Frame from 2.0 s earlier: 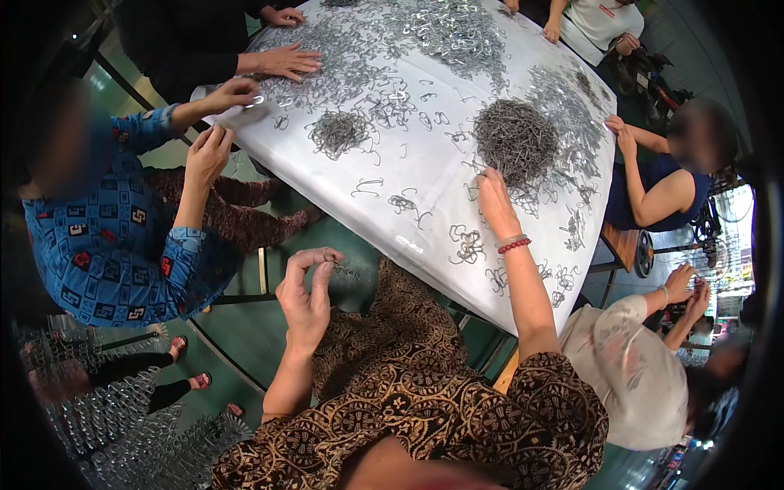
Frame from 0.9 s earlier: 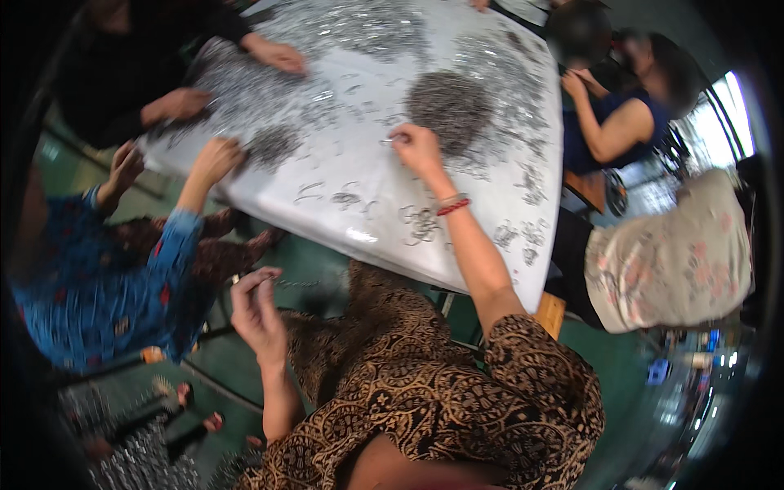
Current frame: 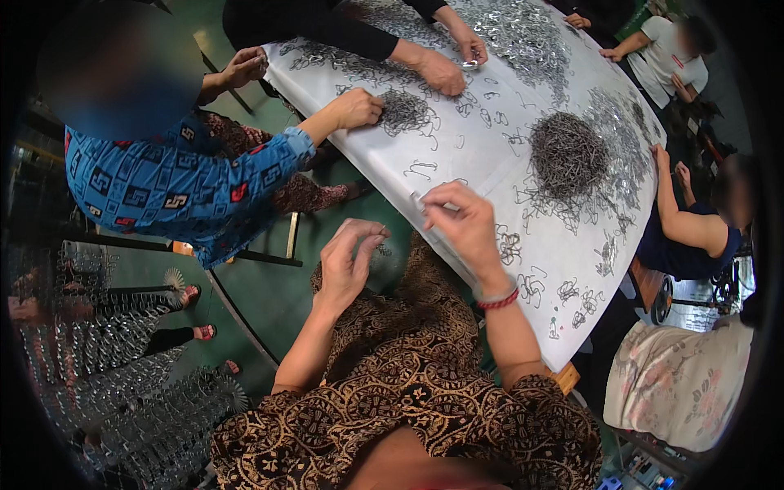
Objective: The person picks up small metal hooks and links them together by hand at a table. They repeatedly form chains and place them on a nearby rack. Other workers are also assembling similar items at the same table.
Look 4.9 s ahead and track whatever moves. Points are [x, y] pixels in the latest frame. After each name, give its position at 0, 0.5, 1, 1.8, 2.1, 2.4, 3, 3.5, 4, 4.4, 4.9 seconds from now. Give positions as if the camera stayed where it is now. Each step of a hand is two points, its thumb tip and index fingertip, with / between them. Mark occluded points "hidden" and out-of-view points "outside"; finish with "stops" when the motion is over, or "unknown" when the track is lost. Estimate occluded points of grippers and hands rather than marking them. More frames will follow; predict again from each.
chain of linked metal hooks: [383, 247] [395, 239] [395, 246] [413, 233] [420, 232] [409, 228] [417, 238] [421, 227] [407, 240] [403, 261] [413, 241]
shiny metal buckle ring: [418, 201] [395, 231] hidden hidden hidden hidden hidden hidden hidden hidden hidden
small wire hook: hidden hidden hidden hidden hidden hidden [513, 128] [420, 209] hidden hidden hidden
left hand: [379, 236]/[379, 231] [387, 249]/[387, 240] [424, 142]/[431, 138] [405, 235]/[400, 225] [403, 233]/[400, 227] [395, 232]/[397, 224] [408, 241]/[405, 234] [412, 232]/[409, 224] [397, 218]/[396, 204] [434, 201]/[424, 198] [415, 185]/[413, 181]
right hand: [430, 210]/[423, 200] [402, 240]/[405, 225] [401, 250]/[406, 237] [415, 245]/[426, 230] [474, 194]/[472, 180] [516, 148]/[511, 135] [511, 126]/[511, 124] [426, 214]/[421, 200] [418, 240]/[427, 220] [407, 268]/[415, 253] [420, 246]/[431, 228]

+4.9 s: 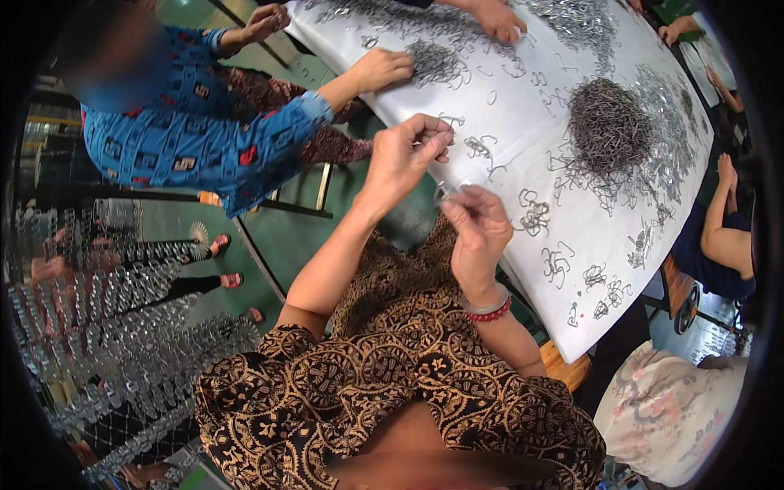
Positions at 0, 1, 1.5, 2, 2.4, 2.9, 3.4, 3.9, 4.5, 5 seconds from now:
chain of linked metal hooks: [440, 196] [455, 184] [432, 189] [425, 192] [427, 186] [430, 188] [435, 185] [429, 183] [417, 183] [375, 149]
shiny metal buckle ring: hidden hidden hidden hidden [515, 112] [477, 126] [437, 173] hidden hidden hidden
small wire hook: hidden hidden hidden hidden hidden hidden hidden [484, 101] [417, 139] [355, 110]
left hand: [447, 138]/[445, 133] [441, 179]/[435, 173] [426, 181]/[419, 174] [417, 187]/[412, 177] [417, 183]/[415, 175] [421, 188]/[420, 180] [427, 199]/[424, 178] [481, 98]/[491, 97] [410, 141]/[411, 135] [359, 127]/[355, 120]
right hand: [447, 203]/[460, 184] [534, 118]/[535, 111] [560, 96]/[556, 88] [552, 85]/[552, 78] [521, 114]/[519, 109] [489, 134]/[482, 125] [442, 187]/[451, 162] [430, 196]/[436, 173] [433, 163]/[440, 140] [405, 133]/[405, 111]

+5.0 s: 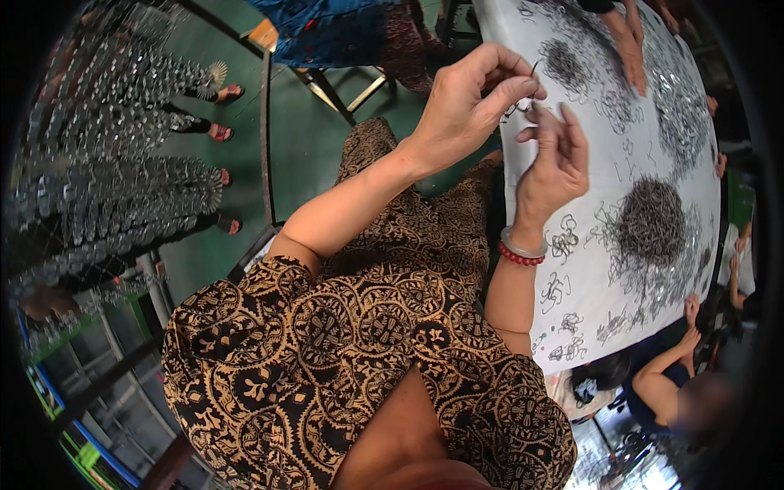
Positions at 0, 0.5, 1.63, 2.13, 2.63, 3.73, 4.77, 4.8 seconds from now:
chain of linked metal hooks: [514, 110] [169, 324] [59, 331] hidden hidden hidden hidden hidden
right hand: [544, 118]/[555, 102] [463, 74]/[471, 74] [499, 88]/[496, 85] [490, 89]/[489, 82] [481, 97]/[475, 93] [621, 150]/[623, 140] [554, 166]/[556, 152] [541, 171]/[545, 156]

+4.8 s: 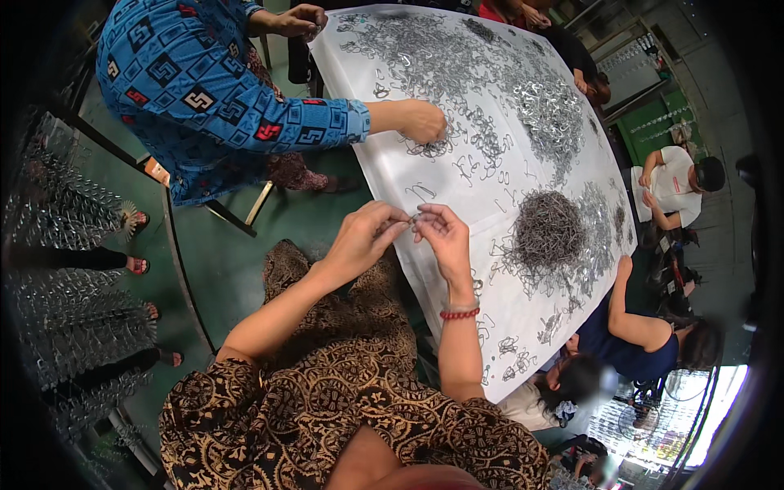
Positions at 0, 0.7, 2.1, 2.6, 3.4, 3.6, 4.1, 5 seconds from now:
chain of linked metal hooks: [413, 220] [407, 220] [394, 227] [407, 236] [405, 250] [387, 272] [388, 272] [391, 263]
shiny metal buckle ring: hidden hidden [473, 177] [413, 223] hidden hidden hidden hidden
left hand: [402, 229]/[401, 218] [403, 218]/[404, 218] [383, 228]/[389, 223] [396, 238]/[401, 229] [459, 155]/[445, 148] [450, 153]/[443, 148] [436, 210]/[435, 203] [445, 158]/[445, 153]
right hand: [418, 224]/[418, 210] [411, 226]/[411, 216] [475, 173]/[478, 169] [416, 232]/[421, 221] [404, 263]/[414, 247] [388, 279]/[398, 265] [389, 282]/[398, 268] [393, 272]/[402, 258]

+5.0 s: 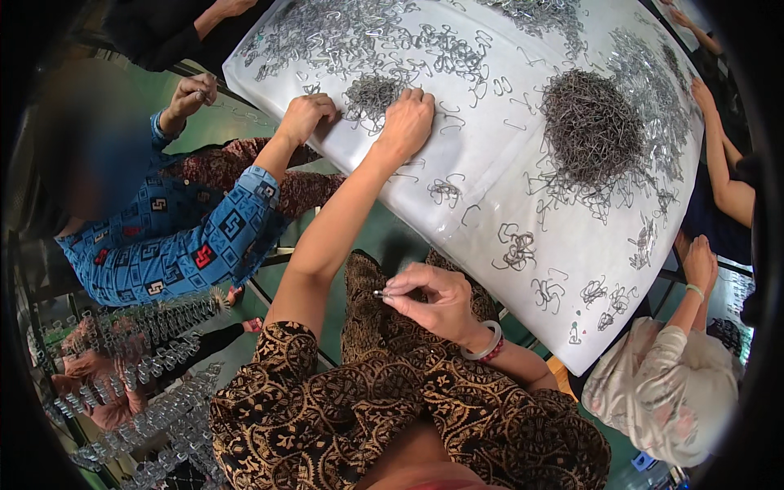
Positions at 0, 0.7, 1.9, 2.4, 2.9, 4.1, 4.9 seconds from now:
chain of linked metal hooks: [381, 294] [391, 240] [366, 251] [388, 249] [387, 269] [397, 256] [371, 267]
shiny metal buckle ring: hidden hidden hidden [379, 238] [386, 267] hidden hidden
left hand: [430, 109]/[427, 103] [381, 244]/[376, 236] [359, 254]/[355, 251] [379, 252]/[374, 245] [397, 175]/[399, 170] [384, 252]/[379, 245] [362, 269]/[356, 266]
right hand: [389, 300]/[389, 286] [400, 244]/[406, 223] [506, 82]/[508, 85] [395, 248]/[392, 244] [398, 274]/[394, 270] [404, 261]/[401, 254] [496, 97]/[498, 89]

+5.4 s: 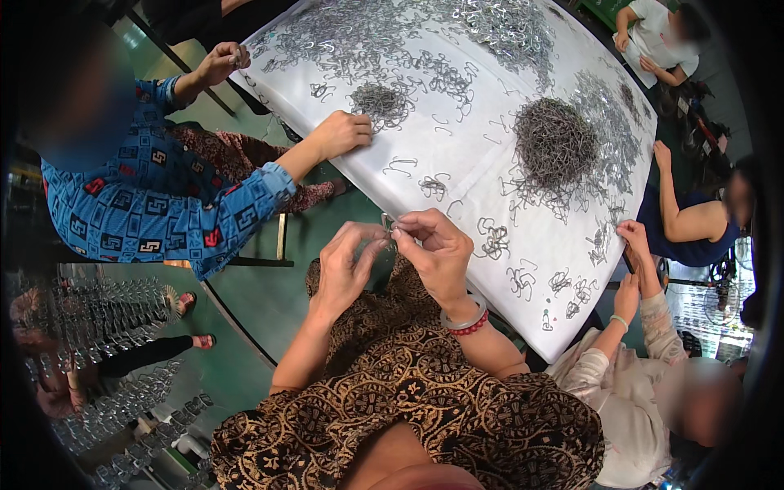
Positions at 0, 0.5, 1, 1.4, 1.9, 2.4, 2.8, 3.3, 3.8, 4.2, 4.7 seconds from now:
chain of linked metal hooks: [391, 236] [370, 241] [388, 229] [388, 232] [385, 236] [400, 227] [406, 212] [390, 213] [367, 214] [353, 239] [358, 237]
left hand: [382, 243]/[379, 236] [393, 160]/[391, 161] [441, 99]/[433, 99] [493, 152]/[495, 151] [435, 97]/[435, 94] [414, 127]/[412, 129] [397, 214]/[391, 208] [375, 220]/[377, 214] [359, 226]/[357, 218] [341, 237]/[342, 231] [347, 241]/[348, 237]
right hand: [396, 234]/[397, 220] [381, 247]/[382, 240] [397, 236]/[397, 230] [394, 236]/[392, 229] [394, 240]/[395, 234] [404, 223]/[406, 219] [415, 216]/[420, 211] [437, 175]/[435, 165] [443, 126]/[437, 123] [443, 122]/[442, 120] [372, 227]/[367, 217]

